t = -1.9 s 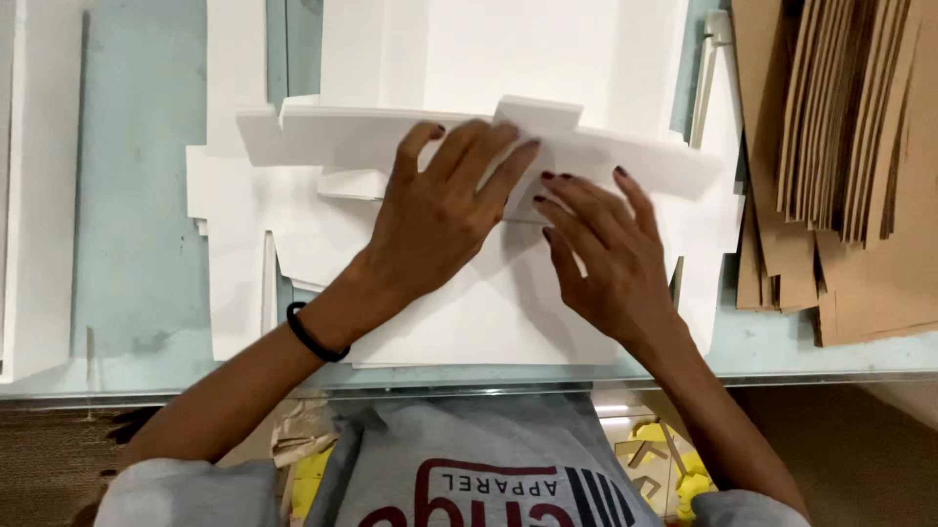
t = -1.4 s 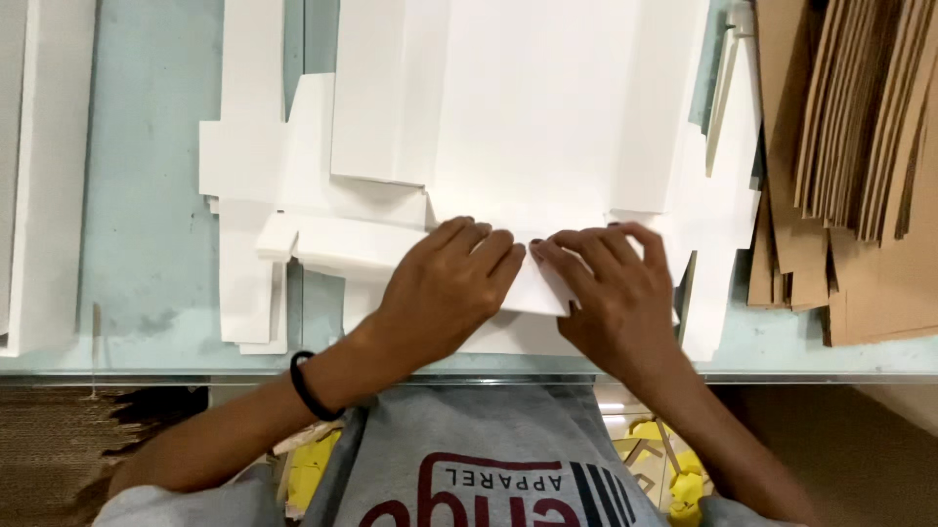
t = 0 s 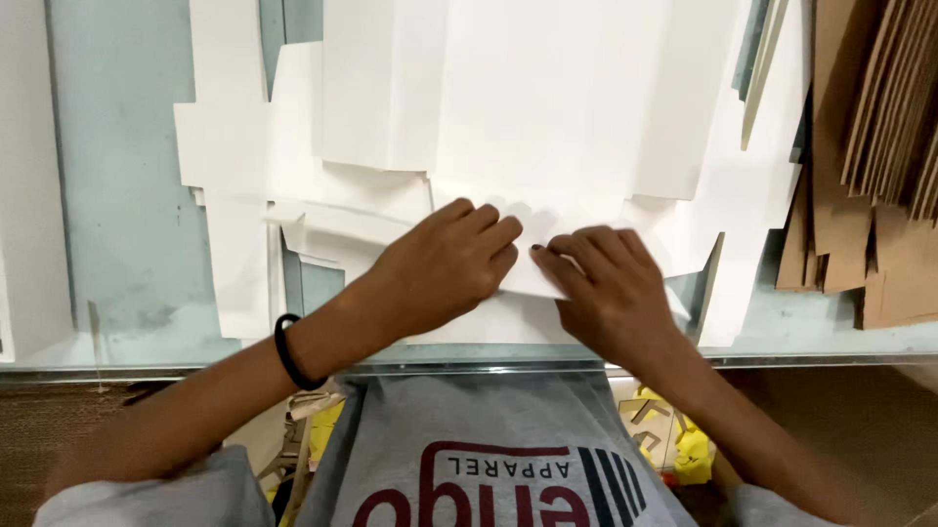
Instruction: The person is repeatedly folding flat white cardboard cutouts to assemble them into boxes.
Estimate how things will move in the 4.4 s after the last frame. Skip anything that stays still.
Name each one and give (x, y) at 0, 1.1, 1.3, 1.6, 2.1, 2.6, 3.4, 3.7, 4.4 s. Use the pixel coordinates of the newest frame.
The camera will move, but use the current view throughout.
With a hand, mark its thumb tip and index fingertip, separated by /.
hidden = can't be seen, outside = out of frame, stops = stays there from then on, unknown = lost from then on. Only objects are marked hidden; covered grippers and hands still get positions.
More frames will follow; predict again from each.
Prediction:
white cardboard box cutout: (528, 102) (536, 102) (557, 107) (534, 100) (529, 120) (540, 121) (556, 115) (571, 107) (615, 72)
left hand: (498, 262)/(495, 255) (503, 198)/(507, 199) (505, 192)/(509, 191) (506, 191)/(499, 200) (517, 258)/(503, 246) (561, 251)/(557, 230) (644, 184)/(603, 205) (659, 166)/(612, 167) (682, 153)/(637, 170)
right hand: (554, 274)/(540, 262) (551, 226)/(542, 192) (554, 205)/(551, 192) (547, 200)/(559, 202) (538, 263)/(539, 238) (673, 268)/(788, 237) (630, 266)/(620, 226) (699, 227)/(699, 195) (642, 250)/(634, 258)

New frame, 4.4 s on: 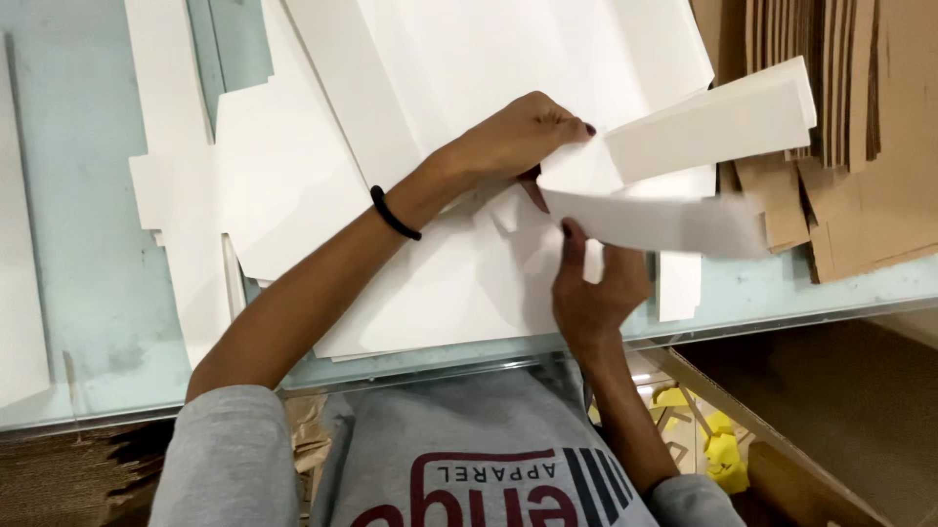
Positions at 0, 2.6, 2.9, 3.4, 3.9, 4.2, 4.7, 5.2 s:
white cardboard box cutout: (513, 66) hidden outside outside hidden hidden hidden hidden
white cardboard box cutout: (462, 285) (462, 285) (462, 285) (462, 285) (462, 285) (462, 285) (431, 167) (429, 172)
left hand: (592, 130)/(552, 150) (172, 151)/(180, 128) (185, 150)/(195, 123) (191, 152)/(201, 126) (197, 160)/(211, 144) (291, 195)/(290, 169) (417, 366)/(439, 295) (419, 352)/(442, 295)

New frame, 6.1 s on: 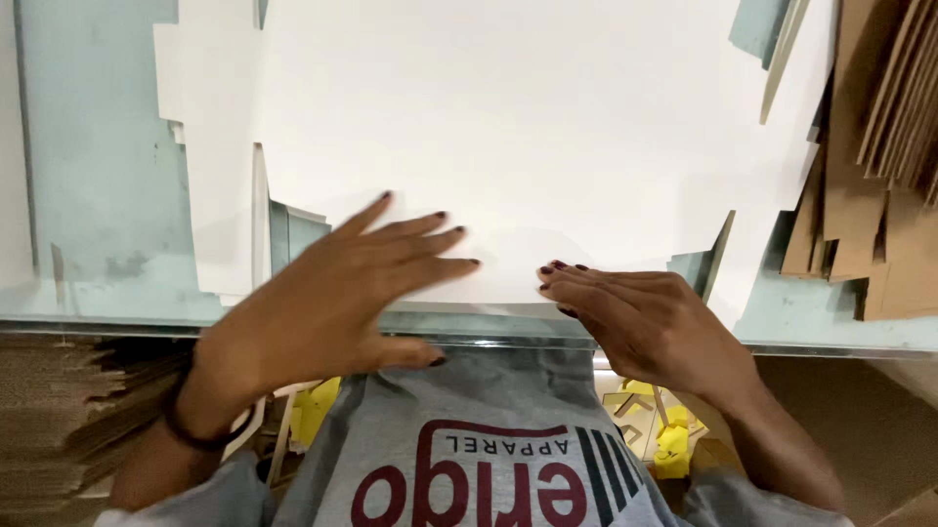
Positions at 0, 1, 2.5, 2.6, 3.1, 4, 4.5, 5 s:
white cardboard box cutout: (506, 102) (526, 91) (519, 42) (525, 61) (518, 73) (525, 94) (514, 101) (518, 75)
left hand: (443, 361)/(481, 263) (288, 204)/(369, 167) (476, 44)/outside (451, 34)/outside outside (407, 244)/(442, 213) (413, 258)/(424, 246) (419, 205)/(466, 127)
right hand: (568, 318)/(548, 291) (657, 278)/(669, 201) (439, 134)/(454, 35) (411, 135)/(413, 36) (676, 117)/(725, 31) (645, 271)/(605, 241) (609, 295)/(572, 256) (595, 217)/(557, 185)

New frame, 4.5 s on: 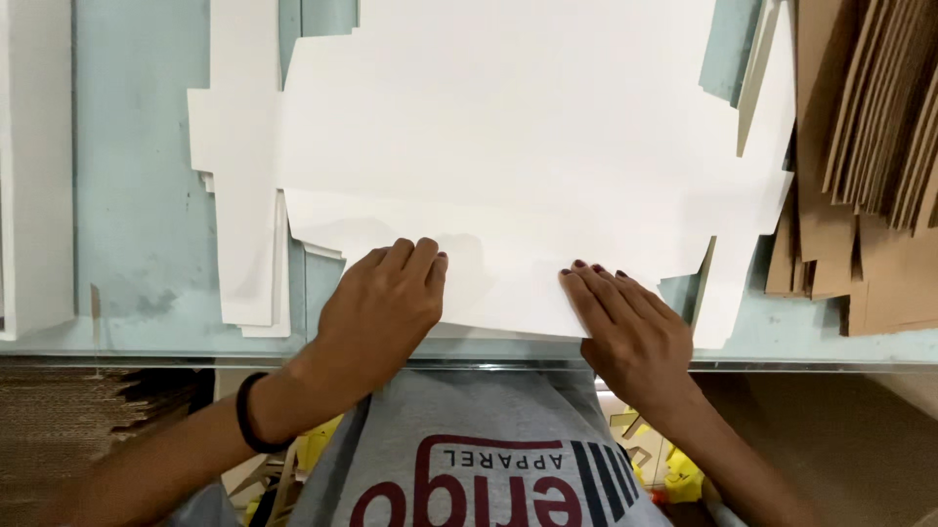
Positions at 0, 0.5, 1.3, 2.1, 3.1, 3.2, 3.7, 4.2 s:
white cardboard box cutout: (506, 139) (508, 118) (506, 109) (515, 112) (500, 109) (508, 108) (514, 109) (516, 108)
left hand: (417, 282)/(427, 271) (422, 234)/(462, 163) (476, 222)/(476, 190) (471, 218)/(470, 204) (477, 280)/(479, 213) (508, 271)/(511, 207) (439, 206)/(454, 155) (436, 165)/(436, 170)
right hand: (600, 311)/(564, 276) (582, 240)/(547, 212) (527, 224)/(512, 187) (598, 231)/(578, 222) (537, 282)/(539, 221) (507, 276)/(516, 208) (592, 220)/(597, 169) (585, 198)/(591, 191)

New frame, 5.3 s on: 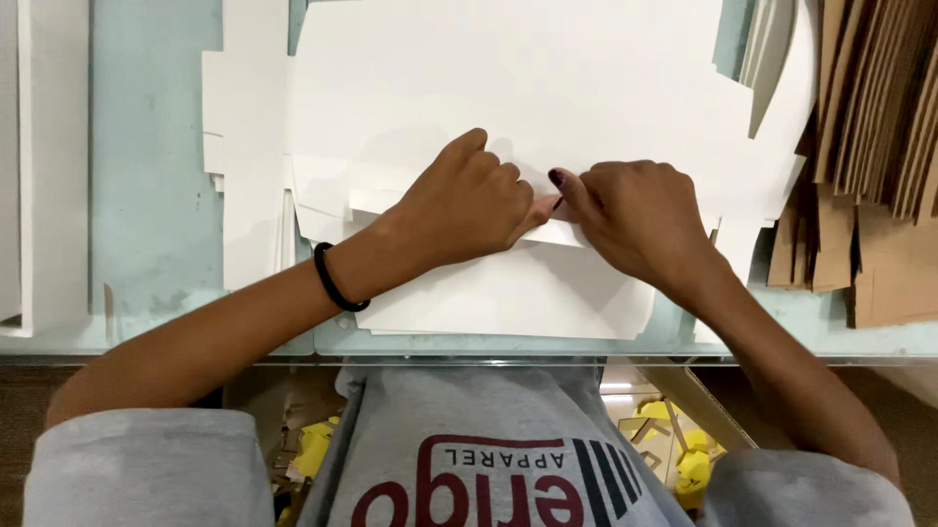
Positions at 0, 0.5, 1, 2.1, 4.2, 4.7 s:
white cardboard box cutout: (513, 110) (516, 118) (514, 109) (514, 103) (587, 102) (509, 131)
left hand: (557, 214)/(491, 212) (545, 189)/(506, 186) (556, 174)/(519, 175) (435, 126)/(436, 66) (385, 257)/(360, 251) (438, 299)/(444, 312)
right hand: (561, 176)/(597, 230) (566, 168)/(592, 222) (577, 162)/(595, 220) (511, 254)/(527, 153) outside (709, 258)/(693, 184)

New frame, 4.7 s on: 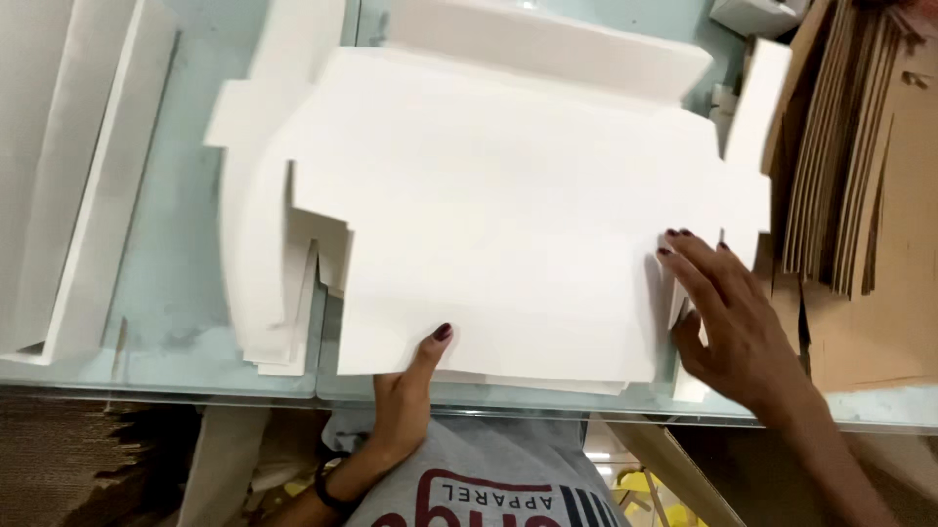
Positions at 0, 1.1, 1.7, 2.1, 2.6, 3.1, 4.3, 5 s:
white cardboard box cutout: (513, 198) (496, 196) (507, 188) (513, 138) (510, 132) (495, 121) (516, 120) (518, 174)
left hand: (440, 343)/(444, 356) (309, 244)/(340, 191) (326, 213)/(360, 197) (385, 161)/(316, 144) (523, 130)/(579, 95) (543, 116)/(559, 91) (338, 17)/(349, 32) (352, 275)/(428, 238)
right hand: (682, 315)/(667, 250) (606, 300)/(591, 264) (638, 261)/(608, 236) (617, 205)/(673, 203) (613, 197)/(690, 184) (609, 196)/(665, 131) (636, 172)/(667, 109) (682, 321)/(625, 256)

